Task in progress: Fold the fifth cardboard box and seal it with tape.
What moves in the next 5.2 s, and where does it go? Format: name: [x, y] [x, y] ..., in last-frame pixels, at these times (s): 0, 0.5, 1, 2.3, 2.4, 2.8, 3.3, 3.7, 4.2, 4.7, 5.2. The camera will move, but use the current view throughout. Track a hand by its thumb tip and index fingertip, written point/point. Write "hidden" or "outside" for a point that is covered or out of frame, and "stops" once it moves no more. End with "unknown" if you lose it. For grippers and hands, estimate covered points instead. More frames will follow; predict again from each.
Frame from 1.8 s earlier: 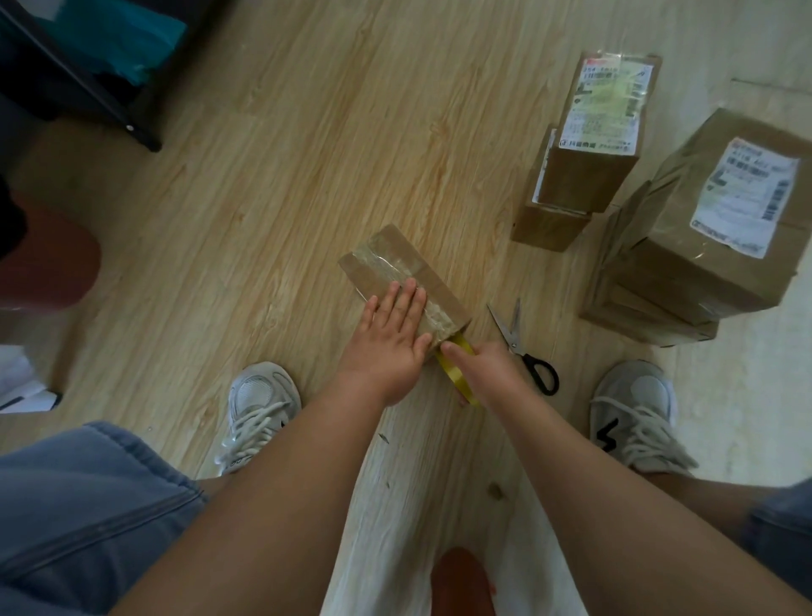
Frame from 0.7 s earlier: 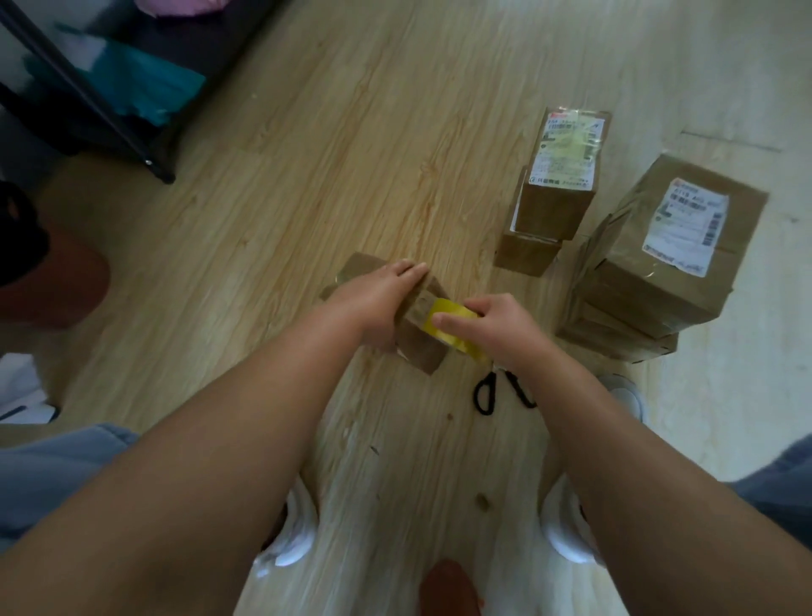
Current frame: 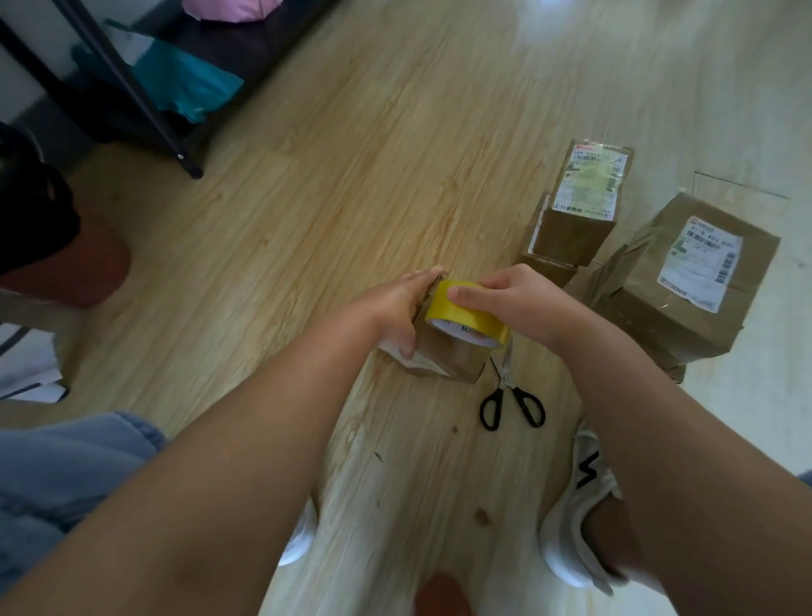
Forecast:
small cardboard box: [431, 340] [427, 327] [421, 320] [400, 311] [401, 312] [426, 331] [425, 336] [423, 335] [431, 333] [427, 326] [434, 330]
yellow tape roll: [467, 314] [497, 346] [494, 358] [462, 356] [462, 356] [473, 335] [438, 307] [410, 284] [415, 281] [453, 356] [471, 410]
left hand: [404, 360]/[437, 265] [392, 358]/[424, 265] [376, 347]/[401, 265] [405, 344]/[423, 265] [401, 345]/[440, 266] [393, 346]/[426, 262] [384, 321]/[383, 282] [379, 290]/[380, 281] [402, 305]/[393, 291] stops
right hand: [445, 289]/[461, 315] [465, 308]/[517, 338] [460, 325]/[514, 351] [432, 317]/[459, 346] [432, 318]/[458, 347] [454, 307]/[462, 324] [429, 263]/[437, 295] [400, 253]/[404, 287] [402, 254]/[414, 284] [437, 308]/[455, 348] [459, 361]/[479, 405]

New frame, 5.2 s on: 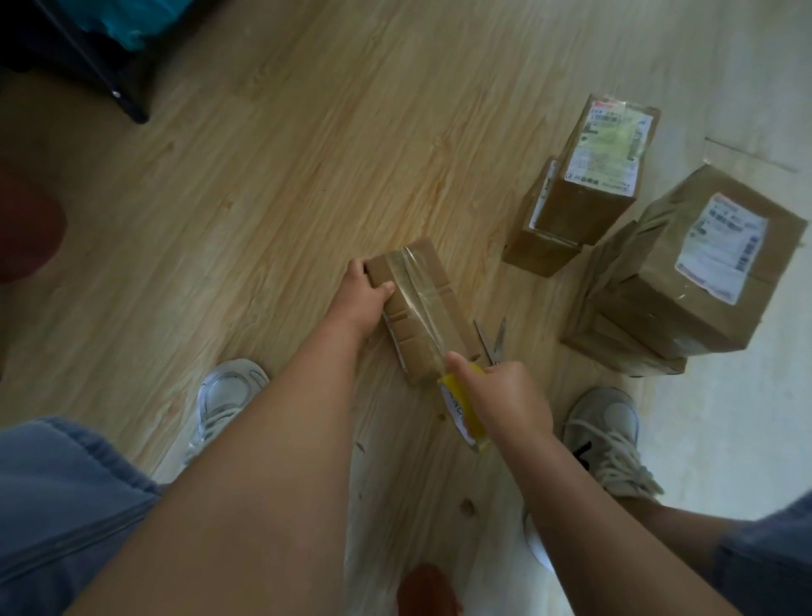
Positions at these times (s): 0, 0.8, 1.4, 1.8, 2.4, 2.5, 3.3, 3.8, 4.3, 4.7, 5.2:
small cardboard box: [424, 312] [424, 310] [414, 294] [414, 293] [417, 292] [418, 293] [431, 312] [421, 307] [413, 291] [411, 287] [398, 277]
yellow tape roll: [464, 406] [462, 406] [455, 382] [456, 381] [455, 380] [457, 381] [464, 288] [432, 278] [479, 347] [477, 349] [453, 338]
left hand: [393, 280]/[377, 263] [427, 311]/[416, 268] [409, 338]/[430, 297] [412, 332]/[430, 295] [412, 354]/[483, 300] [414, 352]/[481, 302] [404, 320]/[419, 240] [393, 286]/[381, 264] [384, 281]/[374, 262] [377, 274]/[369, 260] [363, 257]/[352, 249]
right hand: [452, 352]/[474, 401] [450, 357]/[469, 401] [442, 339]/[457, 383] [451, 351]/[453, 384] [446, 349]/[454, 381] [445, 352]/[455, 382] [468, 246]/[476, 286] [424, 223]/[443, 284] [453, 285]/[500, 324] [465, 304]/[500, 343] [438, 289]/[468, 329]

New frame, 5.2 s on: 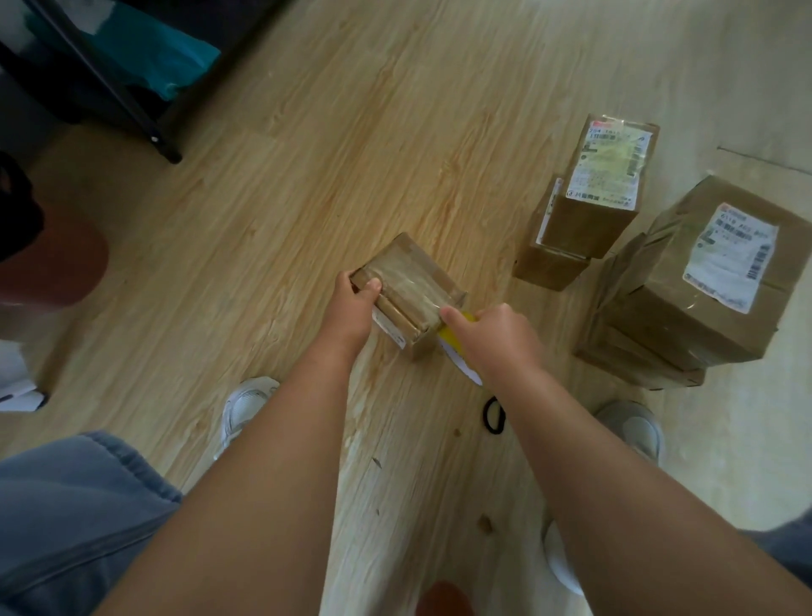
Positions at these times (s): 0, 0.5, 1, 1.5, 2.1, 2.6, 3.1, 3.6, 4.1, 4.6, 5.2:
small cardboard box: [409, 295] [407, 290] [401, 319] [386, 324] [386, 350] [388, 353] [387, 355] [384, 354] [385, 355] stops
yellow tape roll: [463, 352] [462, 347] [471, 314] [463, 303] [468, 333] stops
black-handled scissors: [496, 409] [496, 409] [496, 409] [496, 409] [496, 409] [496, 409] [496, 409] [516, 383] [506, 393] [544, 421] [490, 425]
left hand: [374, 277]/[364, 270] [418, 299]/[408, 257] [423, 329]/[392, 317] [406, 281]/[391, 290] [408, 296]/[385, 313] [405, 294]/[388, 311] [402, 295]/[391, 315] [401, 294]/[392, 324] [403, 292]/[394, 312] [418, 332]/[403, 306] [411, 330]/[398, 301]
right hand: [447, 305]/[477, 343] [443, 306]/[470, 343] [440, 301]/[484, 287] [443, 288]/[469, 269] [447, 319]/[468, 302] [437, 321]/[466, 299] [521, 342]/[532, 348] [495, 410]/[534, 405] [495, 406]/[505, 420] [492, 392]/[499, 432] [451, 415]/[478, 450]

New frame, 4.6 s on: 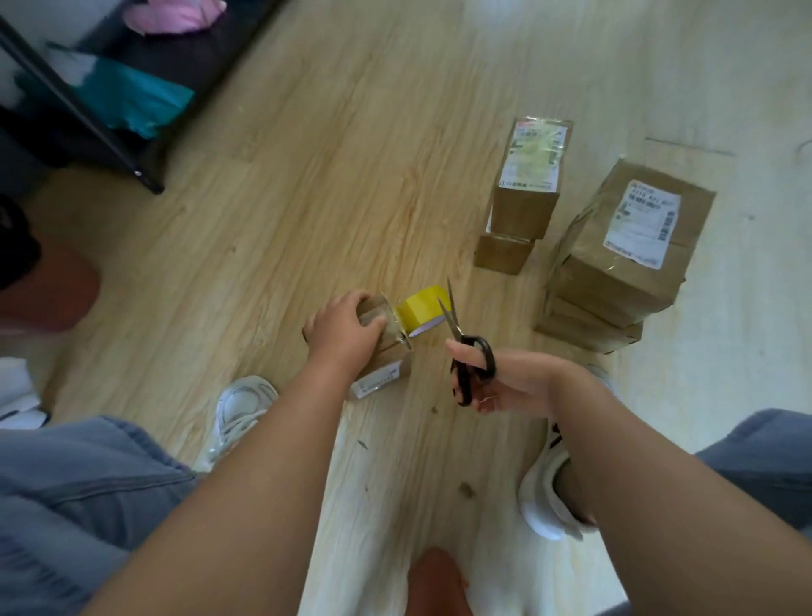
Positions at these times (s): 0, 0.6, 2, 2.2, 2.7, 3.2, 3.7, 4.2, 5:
yellow tape roll: [424, 310] [424, 310] [420, 298] [422, 289] [418, 286] [421, 284] [439, 292] [444, 291] [436, 307]
black-handled scissors: [462, 345] [430, 361] [434, 345] [437, 345] [468, 360] [476, 355] [480, 366] stops
left hand: [382, 313]/[369, 293] [377, 312]/[365, 290] [414, 295]/[413, 291] [416, 293]/[417, 286] [408, 289]/[408, 284] [414, 284]/[416, 279] [432, 276]/[436, 274] [415, 279]/[412, 278] [406, 294]/[416, 301]
right hand: [443, 350]/[456, 388] [411, 374]/[442, 408] [418, 376]/[439, 380] [424, 374]/[450, 381] [462, 379]/[489, 381] [486, 377]/[490, 379] [450, 315]/[452, 268] [446, 321]/[459, 288] [428, 298]/[434, 304]

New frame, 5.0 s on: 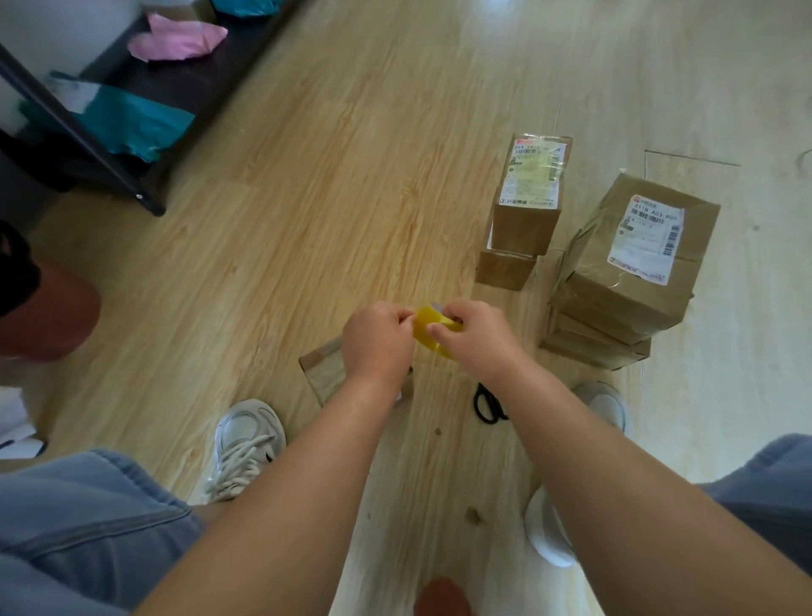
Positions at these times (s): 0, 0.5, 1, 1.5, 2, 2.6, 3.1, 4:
small cardboard box: [349, 372] [363, 368] [371, 362] [367, 369] [362, 365] [363, 363] [371, 377] [379, 336]
yellow tape roll: [438, 330] [478, 320] [485, 354] [476, 367] stops
left hand: [407, 316]/[417, 323] [361, 309]/[344, 290] [380, 322]/[374, 338] [351, 322]/[351, 313] [353, 344]/[345, 350] [353, 344]/[347, 352] [331, 335]/[348, 353] [340, 324]/[351, 320]
right hand: [429, 321]/[436, 326] [474, 335]/[470, 335] [490, 372]/[485, 373] [438, 329]/[434, 319] [397, 357]/[401, 323] [397, 361]/[401, 335] [389, 352]/[394, 356] [437, 273]/[428, 294]

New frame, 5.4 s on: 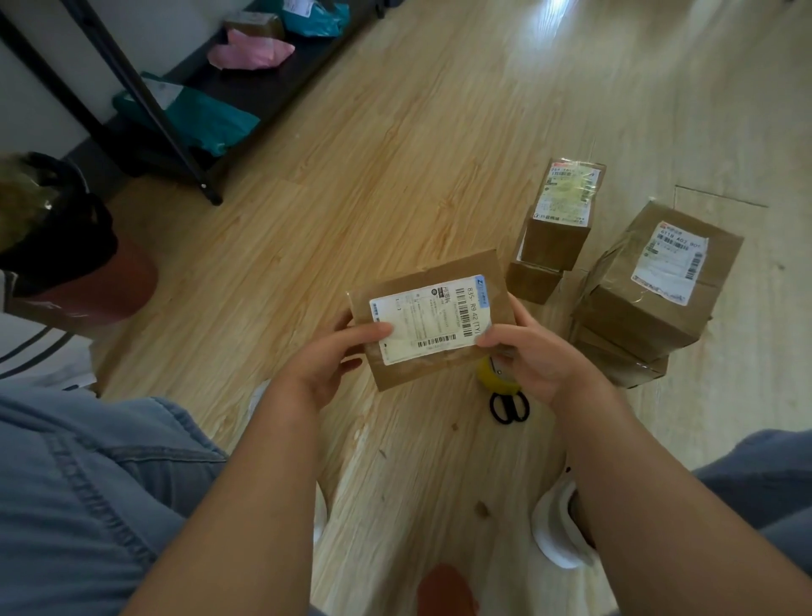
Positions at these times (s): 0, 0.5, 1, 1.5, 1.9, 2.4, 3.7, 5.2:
small cardboard box: [431, 319] [432, 322] [431, 305] [423, 320] [419, 334] [412, 354] [400, 366] [429, 351]
yellow tape roll: [496, 376] [496, 376] [496, 376] [496, 376] [496, 376] [496, 376] [496, 376] [519, 306]
left hand: [394, 332]/[389, 310] [401, 341]/[396, 329] [414, 331]/[415, 353] [387, 351]/[392, 326] [417, 338]/[411, 346] [399, 378]/[397, 371] [391, 363]/[387, 367] [406, 356]/[376, 362]
right hand: [474, 348]/[476, 294] [447, 339]/[463, 336] [441, 323]/[464, 308] [449, 333]/[452, 309] [436, 359]/[448, 321] [448, 375]/[457, 368] [402, 347]/[423, 344] [524, 323]/[517, 325]

